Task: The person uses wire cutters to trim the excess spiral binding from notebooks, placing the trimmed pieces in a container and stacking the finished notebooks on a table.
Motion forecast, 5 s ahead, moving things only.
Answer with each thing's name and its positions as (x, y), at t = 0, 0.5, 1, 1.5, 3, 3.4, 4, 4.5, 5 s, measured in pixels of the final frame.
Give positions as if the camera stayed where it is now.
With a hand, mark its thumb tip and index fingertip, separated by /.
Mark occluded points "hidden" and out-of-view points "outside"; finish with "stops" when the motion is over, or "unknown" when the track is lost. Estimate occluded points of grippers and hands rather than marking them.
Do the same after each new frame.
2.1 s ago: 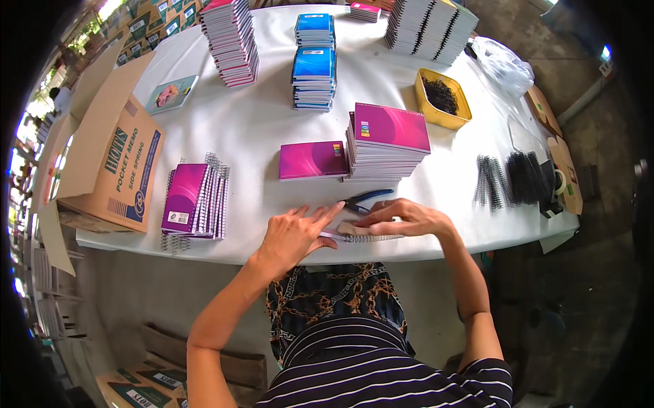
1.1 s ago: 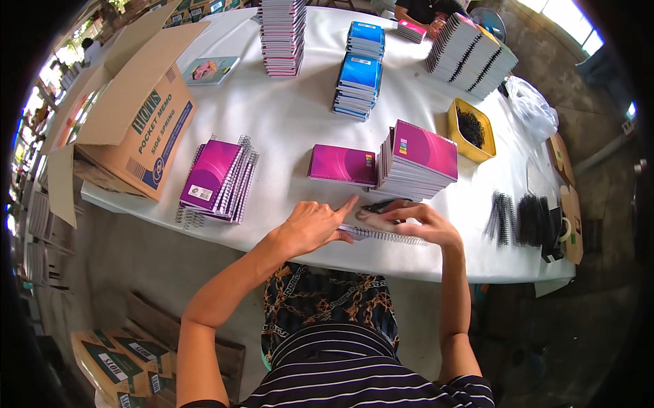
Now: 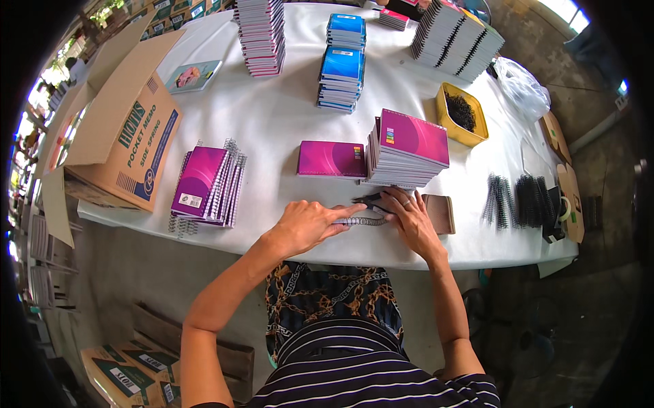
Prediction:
brown leather pad: (438, 214) (438, 214) (438, 214) (438, 214) (347, 218) (346, 213) (344, 209) (360, 207) (394, 212)
blue-handled wire cutters: (374, 202) (385, 205) (366, 236) (361, 234) (389, 229) stops
magenta pocket notebook: (317, 222) (292, 224) (316, 224) (314, 226) (317, 224) (321, 221) (329, 225) (333, 224) (330, 228)
black spiral coil: (360, 220) (351, 216) (379, 208) (377, 207) (367, 237) (354, 229) (342, 226) (331, 216) (327, 221)
left hand: (348, 231)/(364, 203) (316, 232)/(326, 204) (346, 226)/(352, 198) (341, 226)/(353, 197) (330, 235)/(333, 195) (329, 226)/(315, 161) (326, 227)/(307, 170) (321, 229)/(316, 176) (317, 234)/(326, 200)
right hand: (388, 218)/(384, 194) (392, 216)/(395, 192) (356, 246)/(374, 228) (353, 239)/(367, 238) (373, 224)/(360, 218) (373, 211)/(363, 213) (359, 208)/(350, 210) (376, 209)/(366, 209) (410, 217)/(403, 210)

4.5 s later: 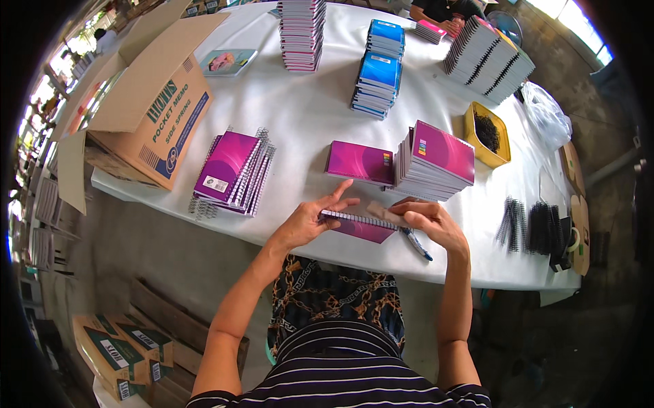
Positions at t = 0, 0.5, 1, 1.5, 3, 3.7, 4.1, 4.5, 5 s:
brown leather pad: (386, 213) (417, 222) (470, 230) stops
blue-handled wire cutters: (412, 238) (412, 238) (412, 238) (416, 228) (406, 217) stops
magenta pocket notebook: (360, 226) (357, 230) (347, 237) (343, 209) (214, 168) (224, 165) stops
magenta pocket notebook: (361, 161) (361, 161) (361, 161) (361, 161) (361, 161) (365, 162) (362, 192) (351, 227) (347, 230)
black spiral coil: (361, 218) (356, 222) (347, 232) (353, 210) (194, 172) (205, 161) stops
left hand: (344, 230)/(346, 177) (340, 234)/(352, 203) (334, 249)/(349, 222) (343, 232)/(341, 201) (207, 146)/(209, 141) (215, 159)/(199, 118) (349, 230)/(351, 200) (338, 240)/(344, 205) (370, 242)/(386, 205)
right hand: (402, 217)/(390, 216) (431, 230)/(425, 223) (361, 241)/(362, 228) (408, 242)/(412, 223) (257, 181)/(228, 158) (358, 187)/(354, 150) (374, 194)/(373, 179) (356, 239)/(362, 225) (442, 223)/(443, 210)

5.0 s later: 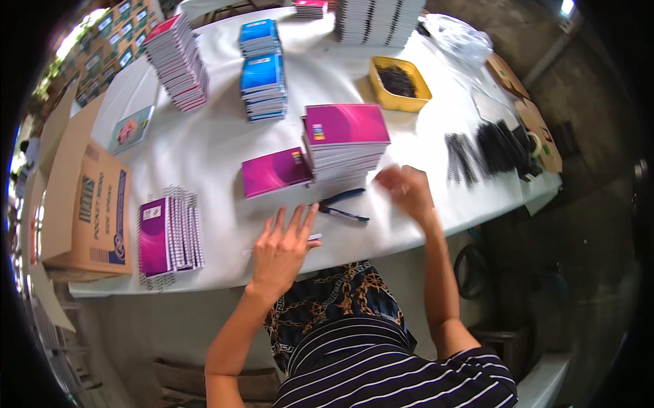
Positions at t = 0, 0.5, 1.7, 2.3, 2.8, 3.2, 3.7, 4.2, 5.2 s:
brown leather pad: (399, 186) (399, 186) (399, 186) (399, 186) (399, 186) (403, 188) (334, 227) (317, 229) (279, 231)
magenta pocket notebook: (286, 244) (288, 240) (283, 236) (283, 238) (282, 248) (282, 259) (287, 253) (287, 250) (286, 246)
black spiral coil: hidden (457, 157) (341, 217) (344, 224) (337, 252) (340, 258) (345, 249) (325, 245) (295, 243)
left hand: (318, 243)/(315, 203) (317, 242)/(316, 201) (315, 235)/(315, 200) (320, 237)/(326, 205) (316, 255)/(317, 234) (305, 264)/(308, 228) (301, 257)/(300, 221) (293, 254)/(291, 212) (284, 249)/(253, 203)
right hand: (386, 192)/(381, 179) (452, 144)/(457, 139) (331, 224)/(324, 214) (336, 230)/(333, 216) (366, 230)/(358, 212) (420, 209)/(407, 189) (361, 229)/(338, 229) (337, 232)/(321, 227) (306, 231)/(298, 225)

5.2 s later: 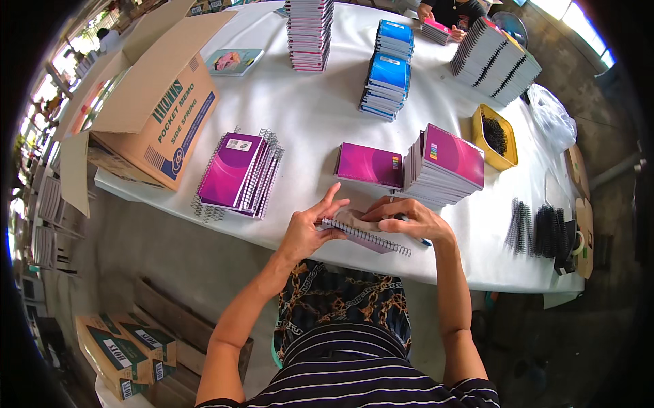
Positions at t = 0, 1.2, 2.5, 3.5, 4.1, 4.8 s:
brown leather pad: (358, 219) (478, 231) stops
blue-handled wire cutters: (411, 227) (371, 256) (425, 224) stops
magenta pocket notebook: (355, 236) (349, 205) (232, 165) stops
magenta pocket notebook: (370, 164) (370, 164) (361, 169) (352, 232) (352, 232) (354, 227)
black spiral coil: (367, 237) (354, 208) (211, 160) stops
black spiral coil: hidden hidden hidden hidden (510, 221) (410, 236)
left hand: (347, 237)/(338, 183) (350, 228)/(345, 193) (361, 248)/(350, 202) (384, 244)/(393, 211) (380, 241)/(392, 209) (387, 240)/(395, 209)
right hand: (383, 230)/(371, 221) (362, 270)/(365, 241) (374, 183)/(378, 171) (437, 228)/(441, 217) (514, 208)/(519, 209) (407, 236)/(403, 228)

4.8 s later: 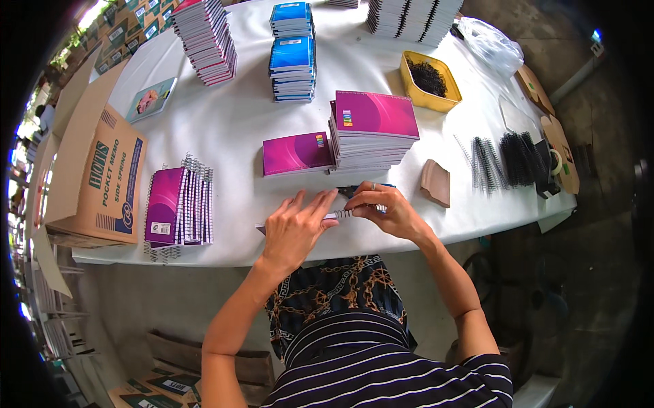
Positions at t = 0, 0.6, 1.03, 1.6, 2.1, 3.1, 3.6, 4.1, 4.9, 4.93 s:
brown leather pad: (435, 183) (435, 183) (435, 183) (438, 178) (330, 222) (328, 195) (311, 202) (297, 197) (432, 187) (432, 187)
magenta pocket notebook: (297, 222) (297, 225) (297, 226) (292, 240) (288, 231) (301, 216) (305, 215) (308, 214) (280, 204) (281, 205)
black spiral coil: (358, 212) (369, 215) (369, 216) (343, 251) (361, 238) (339, 213) (329, 214) (318, 212) (286, 205) (286, 206)
left hand: (335, 224)/(332, 190) (335, 226)/(342, 194) (334, 227)/(338, 200) (324, 251)/(332, 219) (310, 240)/(308, 202) (304, 220)/(272, 161) (300, 218)/(261, 166) (294, 217)/(258, 168) (288, 228)/(273, 201) (290, 228)/(275, 202)
right hand: (354, 214)/(347, 207) (349, 222)/(354, 208) (343, 222)/(348, 207) (447, 204)/(444, 181) (360, 228)/(343, 219) (352, 199)/(331, 197) (340, 198)/(325, 197) (319, 199)/(311, 195) (358, 212)/(354, 192) (351, 221)/(348, 200)

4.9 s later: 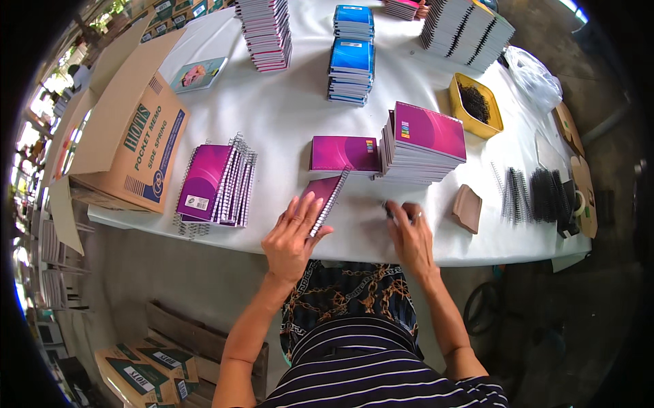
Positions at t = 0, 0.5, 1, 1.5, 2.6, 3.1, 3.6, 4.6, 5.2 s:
blue-handled wire cutters: (396, 214) (351, 255) (390, 209) stops
magenta pocket notebook: (322, 201) (326, 203) (252, 188) (203, 180) stops
magenta pocket notebook: (345, 153) (345, 153) (345, 153) (345, 153) (345, 163) (345, 140) (348, 224) (339, 227) (324, 227)
black spiral coil: (329, 203) (338, 204) (247, 198) (179, 180) stops
left hand: (328, 225)/(319, 197) (326, 225)/(329, 195) (195, 248)/(201, 176) (191, 174)/(190, 157) (336, 227)/(327, 188) (343, 229)/(322, 188) (334, 239)/(344, 214) (358, 240)/(364, 197) (349, 229)/(353, 192)
right hand: (387, 228)/(388, 207) (349, 246)/(342, 249) (306, 211)/(311, 150) (250, 181)/(226, 162) (338, 179)/(327, 155) (335, 148)/(340, 141) (377, 263)/(383, 189) (358, 243)/(360, 218) (366, 237)/(386, 193)

